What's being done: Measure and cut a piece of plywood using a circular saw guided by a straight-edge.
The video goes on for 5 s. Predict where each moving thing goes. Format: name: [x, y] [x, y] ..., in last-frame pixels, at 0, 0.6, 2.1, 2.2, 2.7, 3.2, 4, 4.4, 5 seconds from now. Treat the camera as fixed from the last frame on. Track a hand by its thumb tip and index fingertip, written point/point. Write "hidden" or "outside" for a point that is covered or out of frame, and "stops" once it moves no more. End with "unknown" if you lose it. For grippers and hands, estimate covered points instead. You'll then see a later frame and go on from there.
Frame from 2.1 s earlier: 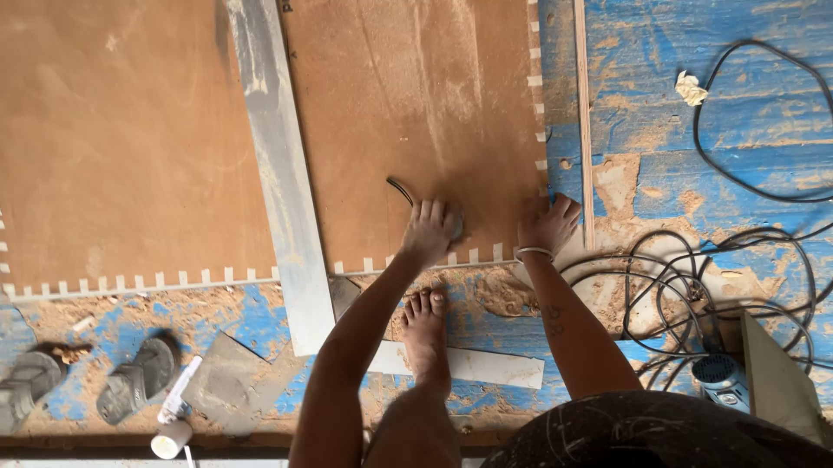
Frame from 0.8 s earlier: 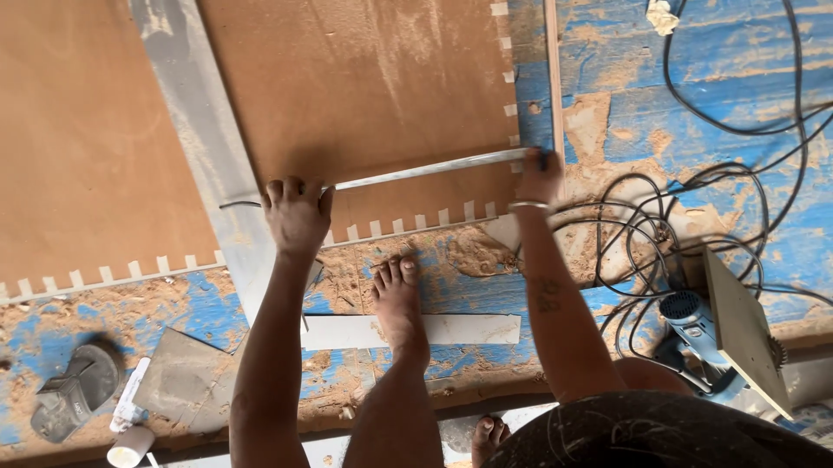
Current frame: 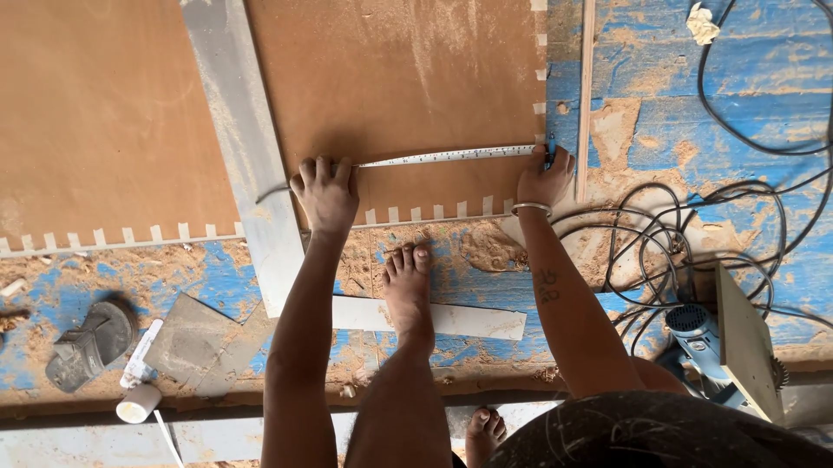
right hand: [540, 144]/[548, 148] [548, 150]/[568, 146] [538, 146]/[554, 143] [538, 146]/[554, 142] [530, 146]/[553, 143] [529, 145]/[553, 143] [528, 146]/[553, 143] [529, 145]/[554, 144] [563, 152]/[570, 151]

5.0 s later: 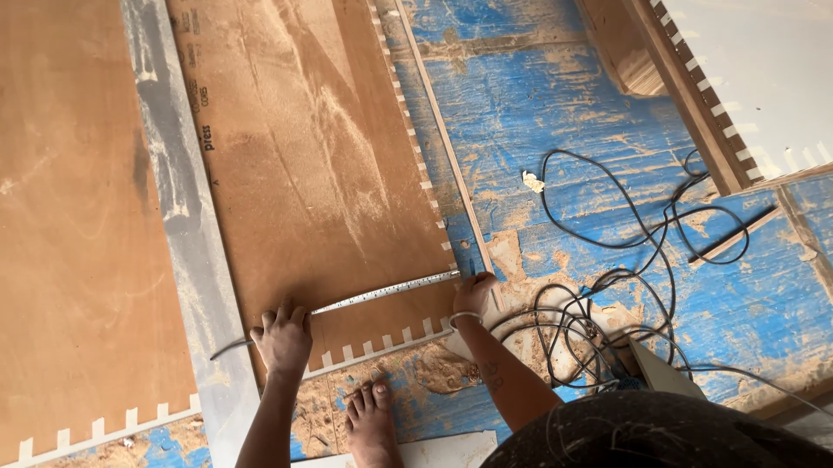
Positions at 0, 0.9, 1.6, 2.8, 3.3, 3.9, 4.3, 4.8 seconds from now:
blue pencil: [472, 273] [491, 312] [424, 315] [430, 302] [430, 304] [418, 307] [401, 310] [401, 313]
right hand: [474, 275]/[479, 274] [491, 296]/[486, 298] [412, 312]/[404, 302] [408, 297]/[409, 295] [409, 299]/[409, 296] [401, 301]/[401, 297] [382, 305]/[381, 302] [382, 307]/[381, 304]

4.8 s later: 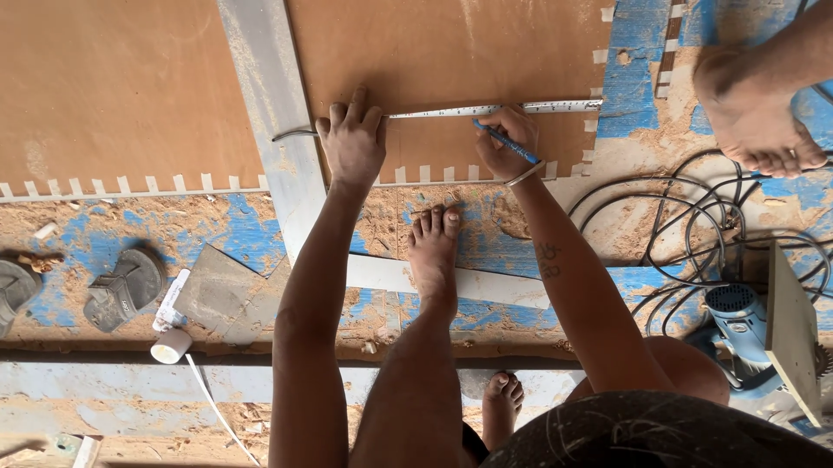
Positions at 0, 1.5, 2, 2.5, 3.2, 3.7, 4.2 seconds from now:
blue pencil: [506, 142] [490, 138] [491, 139] [492, 141] [489, 143] [480, 142] [478, 143]
right hand: [483, 126]/[483, 122] [470, 128]/[469, 120] [472, 127]/[470, 121] [473, 126]/[470, 122] [472, 126]/[470, 121] [457, 129]/[455, 122] [457, 130]/[455, 122]

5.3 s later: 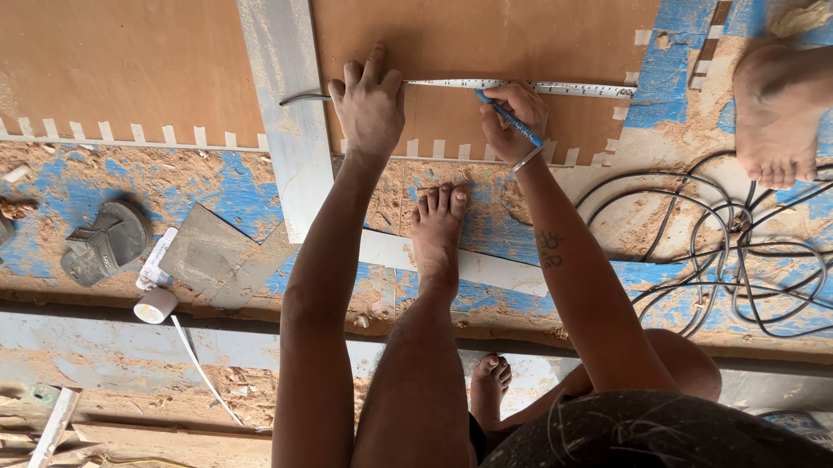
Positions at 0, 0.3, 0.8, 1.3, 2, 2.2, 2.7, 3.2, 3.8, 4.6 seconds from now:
silver tape measure: [381, 86] [381, 85] [383, 85] [383, 85] [383, 84] [385, 85] [384, 85] [385, 85] [385, 89] [448, 110]
blue pencil: [510, 118] [643, 124] [625, 125] [628, 123] [509, 118] [506, 116] [502, 113] [504, 117] [565, 138] [564, 130]
left hand: [400, 80]/[393, 84] [399, 81]/[393, 82] [401, 82]/[395, 80] [403, 78]/[398, 84] [401, 82]/[396, 85] [402, 81]/[396, 86] [402, 83]/[396, 84] [401, 83]/[396, 86] [405, 82]/[398, 89] [420, 83]/[388, 46]
right hand: [488, 99]/[487, 92] [645, 90]/[649, 78] [636, 89]/[634, 89] [638, 86]/[633, 89] [484, 104]/[481, 96] [485, 103]/[480, 95] [482, 100]/[477, 93] [485, 102]/[479, 96] [554, 110]/[565, 99] [537, 111]/[559, 97]

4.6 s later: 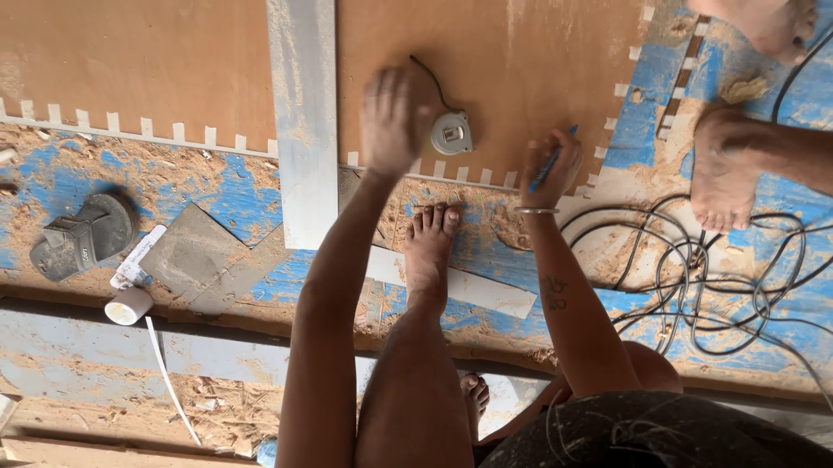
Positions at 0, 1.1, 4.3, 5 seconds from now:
silver tape measure: [450, 133] [494, 185] hidden hidden
blue pencil: [552, 160] [482, 209] hidden [483, 287]
left hand: [427, 106]/[402, 70] [387, 97]/[369, 68] [390, 94]/[371, 67] [396, 92]/[376, 62]
right hand: [529, 140]/[549, 131] [477, 200]/[486, 162] [481, 312]/[485, 299] [486, 302]/[488, 287]

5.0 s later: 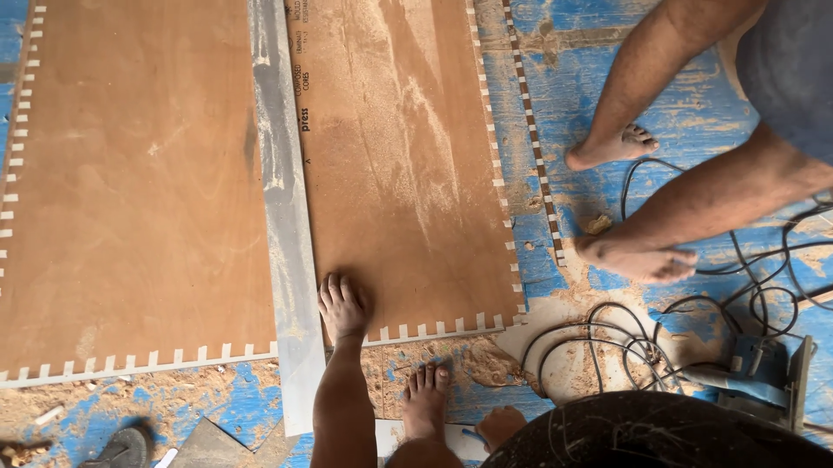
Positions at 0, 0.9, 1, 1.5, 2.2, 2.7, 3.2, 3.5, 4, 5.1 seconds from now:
blue pencil: [471, 434] [472, 431] [479, 430] [476, 414] [490, 421] [488, 433] stops
large brown plywood sheet with taped edges: [254, 169] [254, 169] [254, 169] [254, 169] [254, 169] [254, 169] [290, 290] [305, 278] [317, 270] [348, 266]
long metal straight-edge: [285, 202] [285, 202] [285, 202] [285, 202] [285, 202] [285, 202] [299, 312] [300, 305] [299, 293] [333, 289]
left hand: [359, 289]/[343, 274] [360, 290]/[343, 276] [360, 292]/[344, 277] [359, 297]/[343, 283] [361, 293]/[346, 281] [335, 298]/[324, 289] [223, 357]/[235, 362] [228, 351]/[241, 360] [226, 350]/[241, 363] [264, 355]/[274, 362]
right hand: [481, 451]/[480, 435] [486, 454]/[490, 440] [485, 453]/[491, 442] [483, 438]/[494, 432] [497, 447]/[508, 440] [491, 359]/[489, 363] [481, 326]/[472, 339] [472, 324]/[467, 340] [455, 326]/[448, 342] [484, 329]/[480, 341]

